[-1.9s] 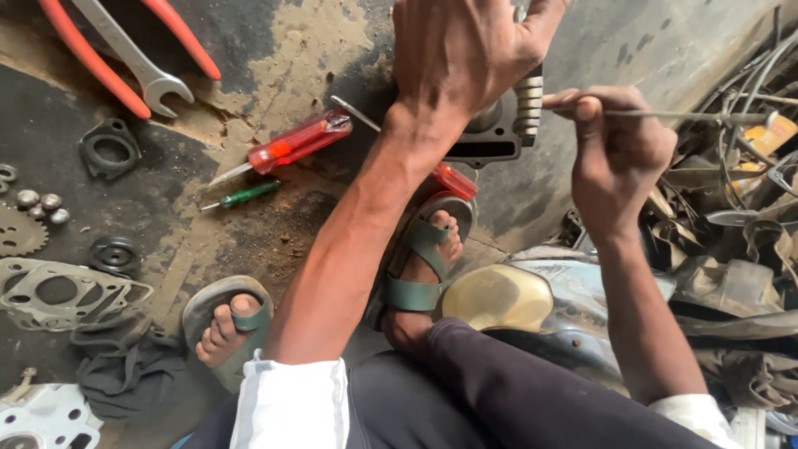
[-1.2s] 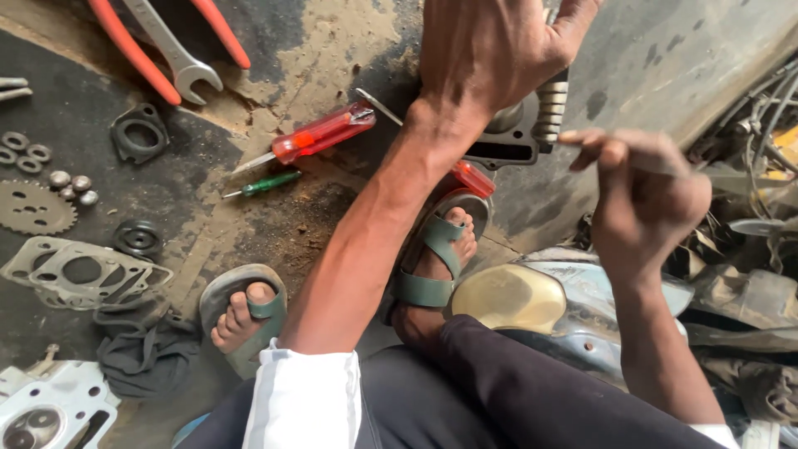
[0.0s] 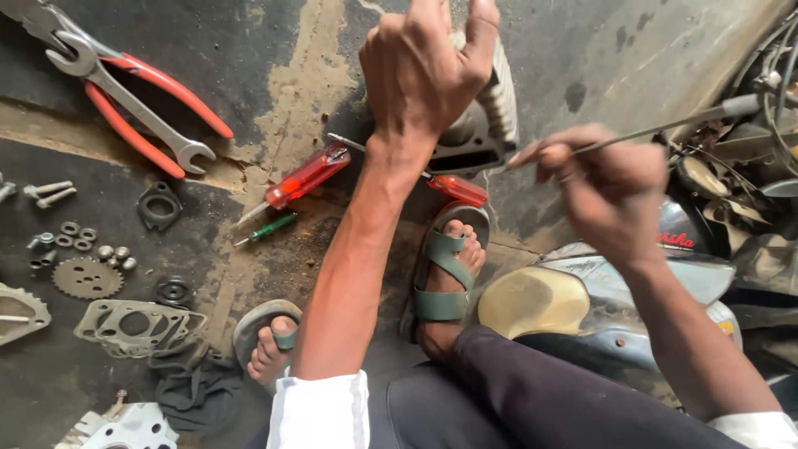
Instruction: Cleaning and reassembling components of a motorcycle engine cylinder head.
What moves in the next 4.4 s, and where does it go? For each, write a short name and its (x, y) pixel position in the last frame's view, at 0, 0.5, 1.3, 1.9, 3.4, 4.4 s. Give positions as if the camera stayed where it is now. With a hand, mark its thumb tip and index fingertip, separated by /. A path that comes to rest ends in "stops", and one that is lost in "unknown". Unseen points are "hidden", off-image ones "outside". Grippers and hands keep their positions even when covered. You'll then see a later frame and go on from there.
finned metal engine cylinder block: (474, 106) (474, 106) (473, 111) (470, 115) (460, 117) (457, 115)
long thin metal rod: (630, 135) (639, 141) (633, 103) (634, 118) (591, 130) (590, 120)
left hand: outside/(450, 25) (484, 1)/(446, 26) (480, 10)/(460, 45) (486, 3)/(461, 44) (475, 10)/(450, 46) (472, 10)/(450, 36)
right hand: (544, 145)/(538, 148) (594, 130)/(579, 127) (541, 118)/(542, 115) (556, 128)/(554, 124) (555, 134)/(564, 133) (528, 115)/(535, 111)

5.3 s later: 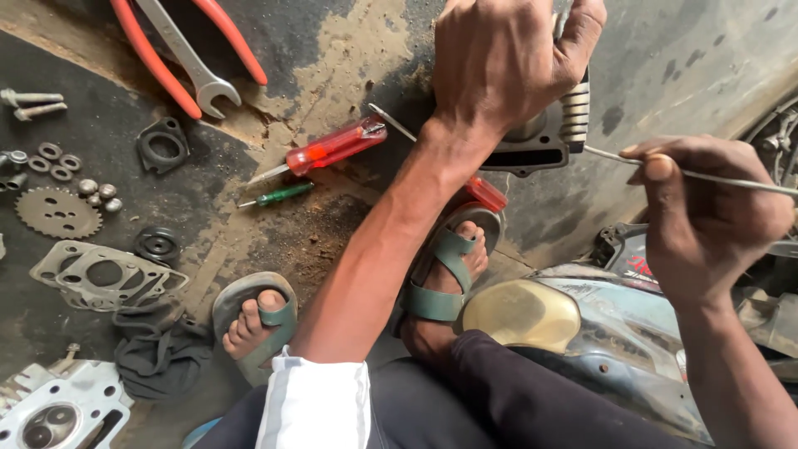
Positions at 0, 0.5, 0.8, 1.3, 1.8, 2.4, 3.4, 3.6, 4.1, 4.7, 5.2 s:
finned metal engine cylinder block: (541, 110) (533, 111) (526, 111) (527, 111) (538, 112) (547, 113) (539, 92) (545, 97) (542, 100) (552, 103) (573, 97)
long thin metal rod: (698, 175) (694, 142) (686, 167) (677, 149) (700, 149) (703, 100) (675, 124) (658, 130) (657, 130) (674, 135) (673, 135)
left hand: outside/(559, 8) outside/(549, 15) outside/(549, 18) outside/(543, 23) outside/(556, 29) (597, 3)/(547, 31) outside/(502, 19) outside/(511, 5) outside/(512, 8) outside outside/(568, 6)
right hand: (648, 151)/(656, 142) (617, 122)/(619, 124) (604, 138)/(606, 137) (608, 147)/(612, 147) (638, 137)/(643, 130) (625, 106)/(622, 112) (677, 116)/(646, 124) (686, 125)/(646, 123) (664, 123)/(636, 117) (682, 131)/(645, 130) (666, 118)/(633, 122)

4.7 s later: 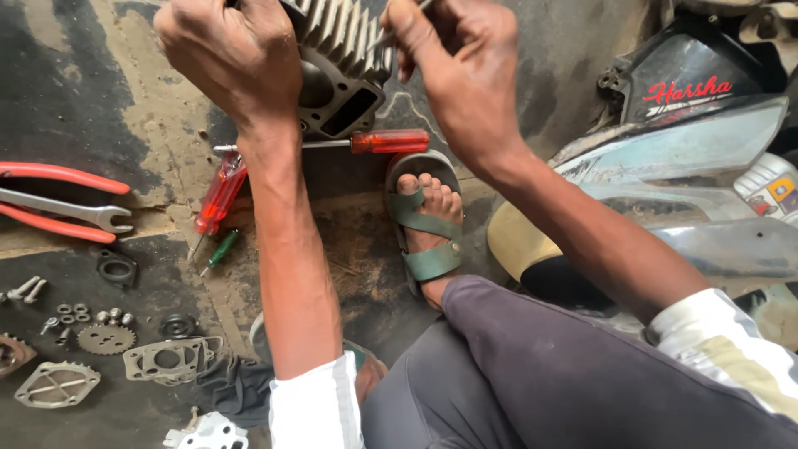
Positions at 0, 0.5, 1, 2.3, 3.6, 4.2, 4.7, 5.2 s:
finned metal engine cylinder block: (327, 65) (315, 57) (314, 58) (325, 42) (309, 68) (315, 65) (319, 63) (324, 63)
long thin metal rod: (409, 15) (412, 13) outside outside outside outside outside outside
left hand: outside/(215, 4) outside/(235, 1) outside/(240, 8) outside (176, 14)/(244, 11) (182, 2)/(254, 2) outside outside
right hand: (397, 12)/(387, 30) (371, 16)/(372, 33) (371, 4)/(377, 25) outside outside outside outside (348, 20)/(356, 18)

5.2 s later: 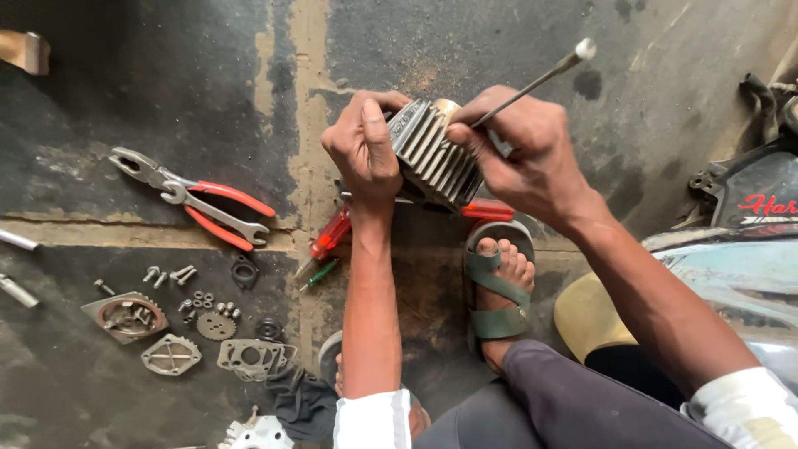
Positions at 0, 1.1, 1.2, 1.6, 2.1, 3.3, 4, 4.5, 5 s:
long thin metal rod: (514, 97) (505, 103) (514, 88) (563, 80) (531, 88) (524, 94) (535, 83) (527, 46) (524, 60)
left hand: (367, 101)/(399, 103) (374, 103)/(399, 112) (376, 106)/(400, 113) (393, 96)/(397, 113) (401, 91)/(397, 115) (412, 80)/(400, 117) stops
right hand: (456, 128)/(462, 126) (446, 129)/(451, 123) (454, 113)/(464, 113) (489, 88)/(501, 98) (459, 108)/(469, 110) (455, 110)/(460, 111) (461, 109)/(463, 117) (464, 98)/(474, 88) (471, 72)/(471, 90)

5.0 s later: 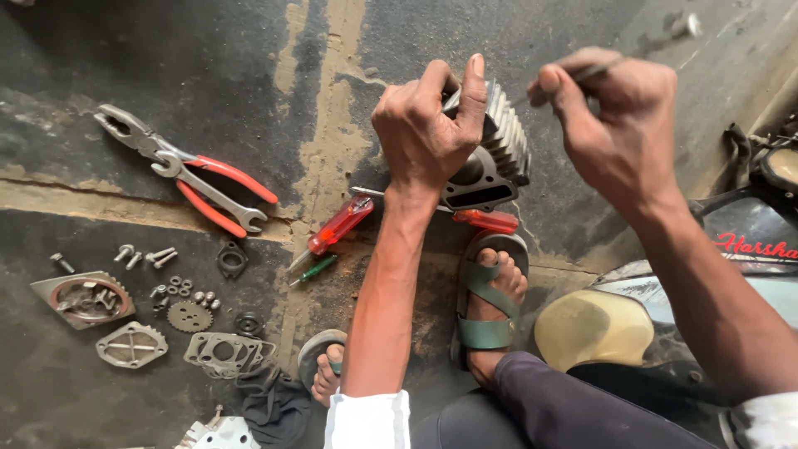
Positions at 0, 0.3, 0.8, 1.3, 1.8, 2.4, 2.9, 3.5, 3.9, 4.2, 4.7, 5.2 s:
finned metal engine cylinder block: (484, 147) (481, 145) (479, 143) (482, 146) (471, 137) (464, 134) (463, 133) (463, 139) (450, 145) (436, 143) (449, 149) (451, 147)
long thin metal rod: (606, 65) (604, 44) (608, 123) (584, 90) (598, 141) (598, 113) (566, 87) (578, 103) (557, 93) (554, 99) (541, 130) (553, 69)
left hand: (478, 63)/(454, 101) (477, 62)/(451, 101) (470, 62)/(449, 103) (452, 79)/(449, 94) (454, 74)/(446, 98) (457, 71)/(442, 92) (458, 66)/(439, 101) (463, 64)/(439, 100) (460, 73)/(433, 108) (457, 66)/(420, 103) (466, 67)/(429, 104) (467, 64)/(428, 111)
right hand: (548, 68)/(539, 88) (550, 61)/(536, 78) (541, 94)/(528, 113) (529, 91)/(538, 108) (530, 117)/(526, 124) (562, 106)/(554, 123) (517, 88)/(515, 103) (517, 90)/(521, 100) (512, 104)/(519, 110) (518, 100)/(526, 110) (519, 107)/(520, 115) (520, 72)/(516, 95)

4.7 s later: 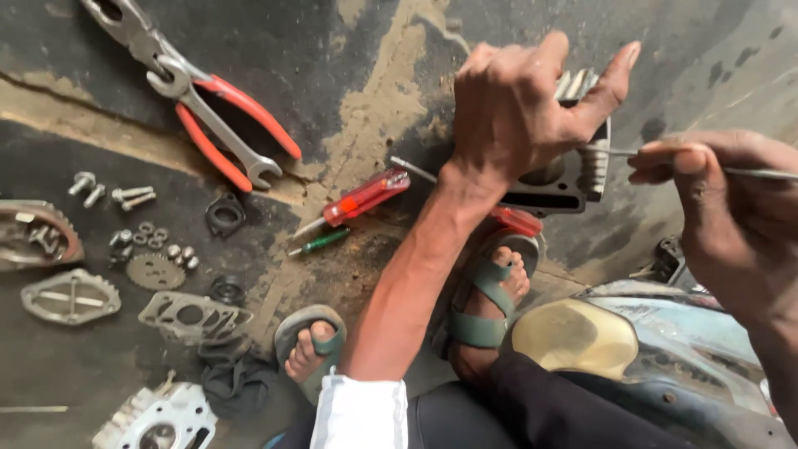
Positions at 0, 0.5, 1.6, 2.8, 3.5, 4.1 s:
finned metal engine cylinder block: (561, 150) (567, 148) (566, 152) (574, 158) (564, 186) (573, 203)
long thin metal rod: (698, 165) (748, 101) (739, 146) outside outside (765, 241)
left hand: (630, 62)/(554, 88) (635, 59)/(553, 98) (636, 58)/(554, 95) (627, 59)/(557, 90) (600, 114)/(552, 129) (598, 139)/(580, 129)
right hand: (689, 133)/(669, 138) (707, 92)/(676, 114) (720, 110)/(683, 130) (793, 149)/(745, 163) (783, 228)/(754, 211) (729, 235)/(724, 216)

